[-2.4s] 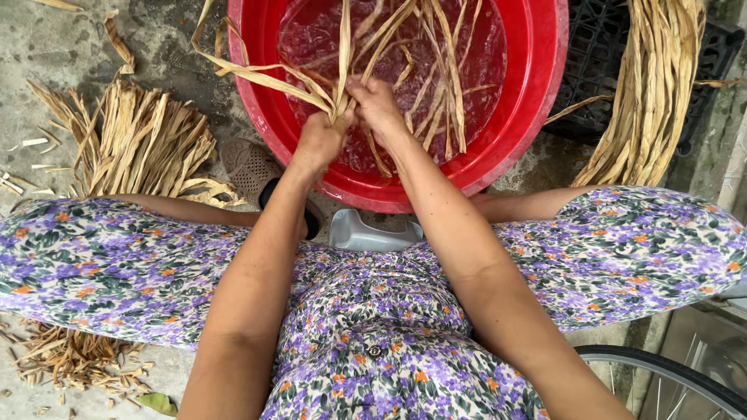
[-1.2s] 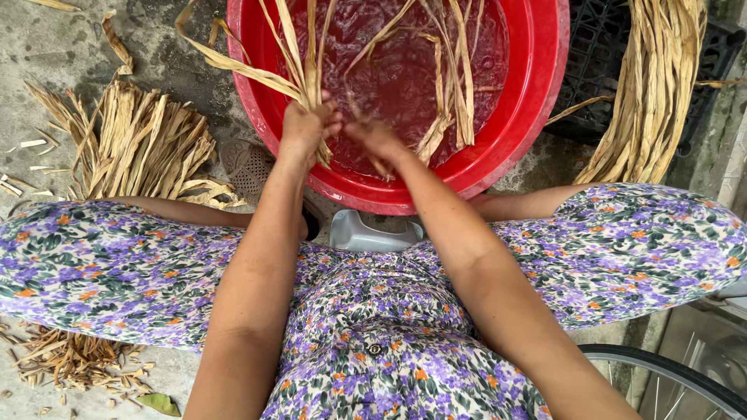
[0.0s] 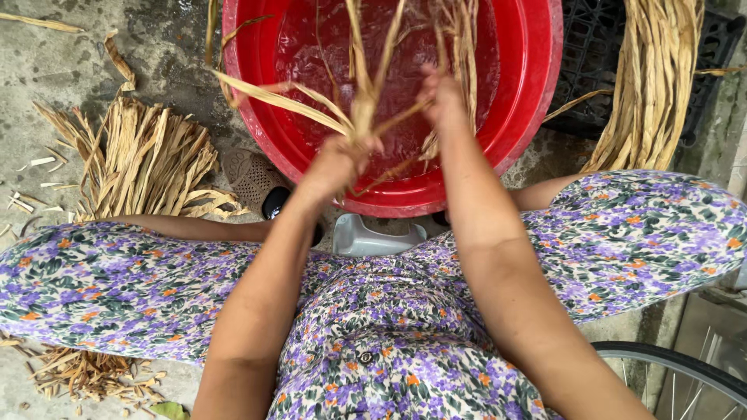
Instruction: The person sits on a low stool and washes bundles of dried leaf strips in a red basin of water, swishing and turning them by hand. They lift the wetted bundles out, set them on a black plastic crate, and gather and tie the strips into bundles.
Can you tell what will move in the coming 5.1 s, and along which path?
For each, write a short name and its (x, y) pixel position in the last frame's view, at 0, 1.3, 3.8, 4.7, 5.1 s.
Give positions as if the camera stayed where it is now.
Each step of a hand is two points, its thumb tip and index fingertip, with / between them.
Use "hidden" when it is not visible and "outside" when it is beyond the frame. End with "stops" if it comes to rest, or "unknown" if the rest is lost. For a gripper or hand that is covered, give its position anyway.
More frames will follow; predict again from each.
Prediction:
bundle of dried leaf strips: (360, 99) (331, 87) (223, 48) (314, 78) (336, 87)
left hand: (367, 138)/(376, 149) (365, 117)/(371, 111) (257, 65)/(268, 67) (333, 102)/(348, 126) (347, 123)/(361, 127)
right hand: (425, 65)/(415, 60) (382, 76)/(363, 78) outside (342, 76)/(339, 81) (408, 35)/(396, 34)

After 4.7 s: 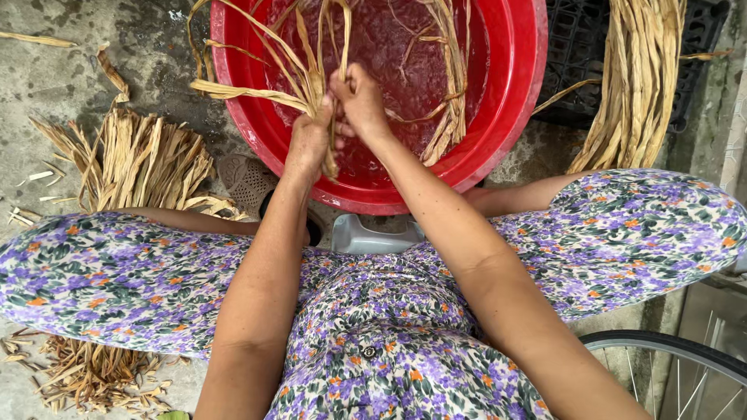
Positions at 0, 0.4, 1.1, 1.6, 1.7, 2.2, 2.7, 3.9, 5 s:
bundle of dried leaf strips: (306, 82) (328, 89) (203, 56) (233, 63) (256, 73) (308, 80) (275, 87) (297, 80) (309, 89)
loose wet leaf strips: (452, 82) (452, 82) (443, 53) (447, 64) (447, 71) (447, 71) (447, 71) (437, 56) (410, 59)
left hand: (326, 105)/(342, 128) (340, 124)/(354, 128) (244, 59)/(247, 42) (276, 79)/(283, 76) (290, 88)/(297, 87) (332, 125)/(325, 111) (297, 128)/(304, 112) (332, 115)/(336, 114) (346, 132)/(349, 121)
right hand: (333, 78)/(331, 84) (398, 35)/(386, 35) (440, 69)/(436, 71) (409, 93)/(408, 98) (391, 99)/(388, 103) (330, 102)/(324, 103) (430, 65)/(417, 68) (421, 85)/(422, 84) (366, 83)/(351, 83)

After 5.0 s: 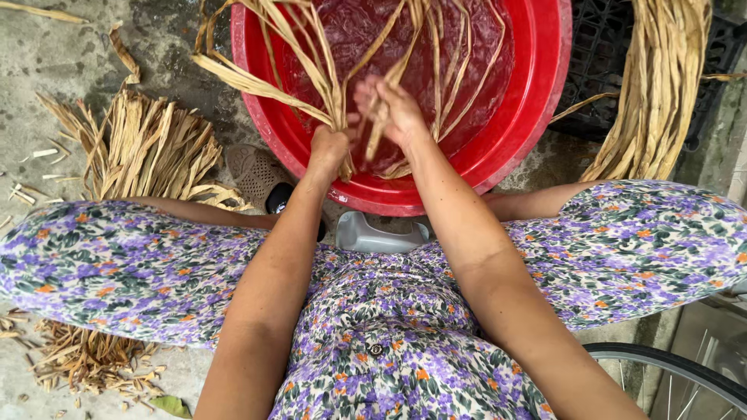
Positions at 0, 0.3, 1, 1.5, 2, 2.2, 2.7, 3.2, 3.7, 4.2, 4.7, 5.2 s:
bundle of dried leaf strips: (321, 82) (326, 80) (334, 88) (334, 81) (64, 31) (255, 49) (309, 75) (320, 81) (320, 71) (197, 59) (283, 60) (339, 79)
loose wet leaf strips: (426, 58) (431, 57) (453, 56) (479, 83) (473, 76) (463, 69) (448, 67) (450, 83) (460, 86) (447, 102) (480, 94) (477, 84)
left hand: (355, 128)/(358, 117) (360, 117)/(364, 116) (347, 149)/(350, 162) (356, 135)/(359, 156) (105, 47)/(157, 56) (292, 76)/(303, 67) (337, 102)/(339, 110) (354, 119)/(350, 112) (350, 119)/(352, 112) (243, 106)/(250, 80) (317, 95)/(324, 88) (368, 116)/(366, 111)
right hand: (378, 80)/(363, 78) (377, 60)/(367, 50) (437, 70)/(438, 56) (348, 93)/(338, 88) (485, 63)/(489, 58) (445, 89)/(454, 81) (437, 76)/(437, 86) (402, 112)/(394, 109) (364, 78)/(351, 78) (490, 42)/(471, 42) (426, 72)/(435, 74) (414, 41)/(395, 38)

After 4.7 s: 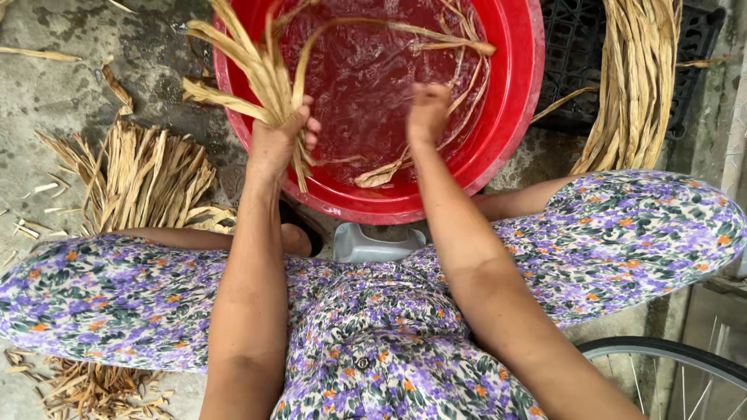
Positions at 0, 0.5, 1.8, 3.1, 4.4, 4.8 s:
bundle of dried leaf strips: (271, 82) (328, 96) (295, 87) (323, 94) (322, 93) (260, 81)
left hand: (307, 112)/(312, 106) (358, 129)/(356, 124) (318, 118)/(321, 114) (341, 137)/(340, 129) (351, 137)/(353, 144) (292, 114)/(288, 120)
right hand: (413, 82)/(421, 83) (397, 54)/(379, 52) (456, 77)/(446, 92) (364, 104)/(361, 99) (349, 101)/(341, 103) (483, 44)/(471, 37)

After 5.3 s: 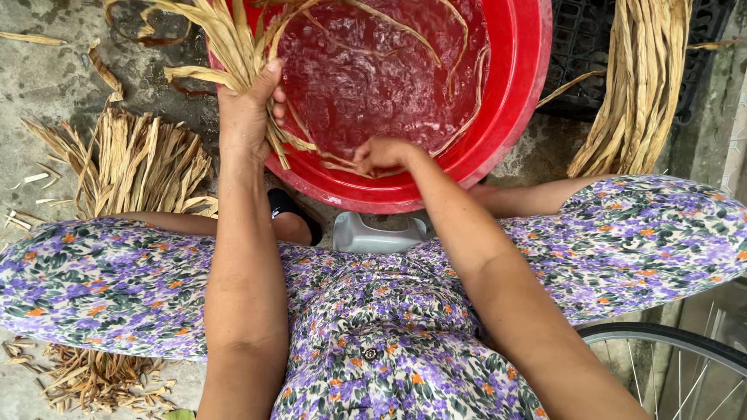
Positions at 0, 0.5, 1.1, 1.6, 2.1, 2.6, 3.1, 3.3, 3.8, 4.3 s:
bundle of dried leaf strips: (243, 52) (187, 53) (324, 73) (329, 75) (284, 75) (399, 108) (342, 77) (376, 93) (352, 83) (349, 73)
loose wet leaf strips: (467, 111) (474, 106) (472, 83) (463, 40) stops
left hand: (276, 64)/(277, 74) (223, 48)/(227, 45) (337, 116)/(338, 119) (352, 129)/(358, 141) (307, 121)/(313, 115) (398, 175)/(388, 188) (361, 123)/(345, 125) (354, 157)/(343, 140) (366, 117)/(362, 118) (364, 89)/(364, 116)
right hand: (352, 174)/(350, 171) (370, 183)/(366, 167) (352, 108)/(352, 105) (344, 97)/(335, 112) (453, 26)/(428, 42) (394, 63)/(393, 67) (401, 74)/(390, 85) (434, 67)/(458, 57) (368, 102)/(365, 106) (354, 141)/(354, 137)

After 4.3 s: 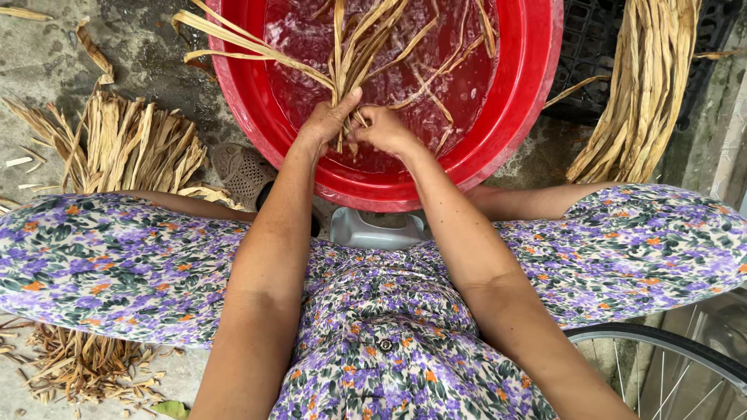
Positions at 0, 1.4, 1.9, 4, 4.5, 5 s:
bundle of dried leaf strips: (350, 64) (335, 56) (339, 56) (198, 63) (353, 51) (342, 170)
left hand: (365, 82)/(364, 109) (355, 96)/(342, 98) (351, 103)/(359, 105) (141, 253)/(143, 232) (351, 155)/(340, 163) (263, 282)/(273, 258)
right hand: (352, 134)/(352, 130) (343, 105)/(337, 104) (349, 93)/(346, 96) outside (366, 72)/(363, 84) (417, 33)/(411, 34)

